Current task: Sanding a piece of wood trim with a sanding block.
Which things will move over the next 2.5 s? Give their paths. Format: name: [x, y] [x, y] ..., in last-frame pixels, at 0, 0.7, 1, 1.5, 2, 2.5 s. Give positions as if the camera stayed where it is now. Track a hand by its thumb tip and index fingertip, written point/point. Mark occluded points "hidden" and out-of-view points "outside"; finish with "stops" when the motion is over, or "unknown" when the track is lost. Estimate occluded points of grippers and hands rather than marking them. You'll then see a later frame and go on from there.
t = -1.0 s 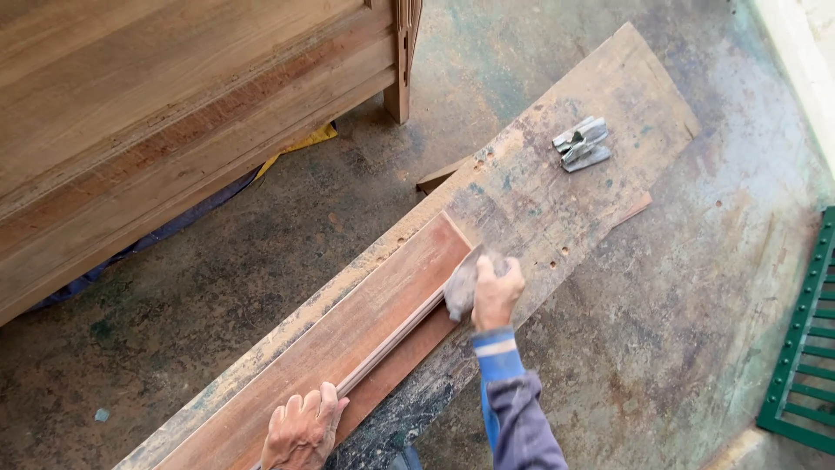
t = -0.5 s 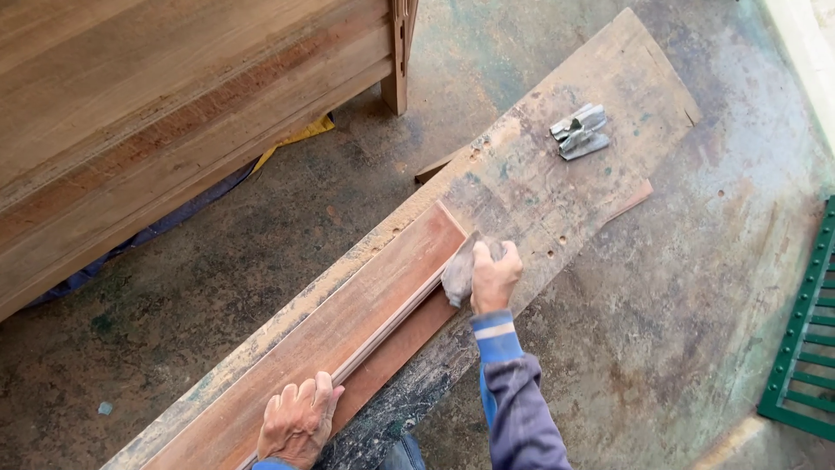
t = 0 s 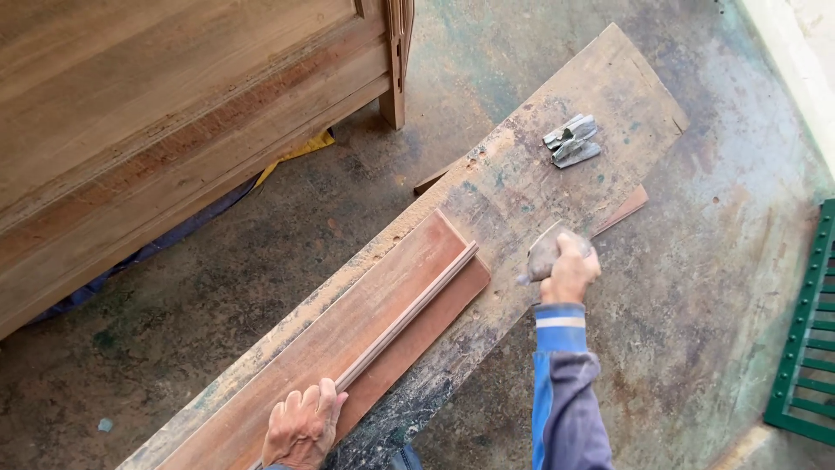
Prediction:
gray sanding block: [551, 252] [388, 348] [432, 310] [416, 334] [439, 311] [395, 323]
left hand: [344, 398]/[326, 379] [338, 398]/[322, 384] [337, 401]/[321, 388] [297, 444]/[269, 424] outside outside
right hand: [558, 236]/[567, 234] [404, 316]/[409, 323] [437, 289]/[441, 295] [426, 311]/[442, 289] [443, 339]/[439, 335] [414, 341]/[404, 317]

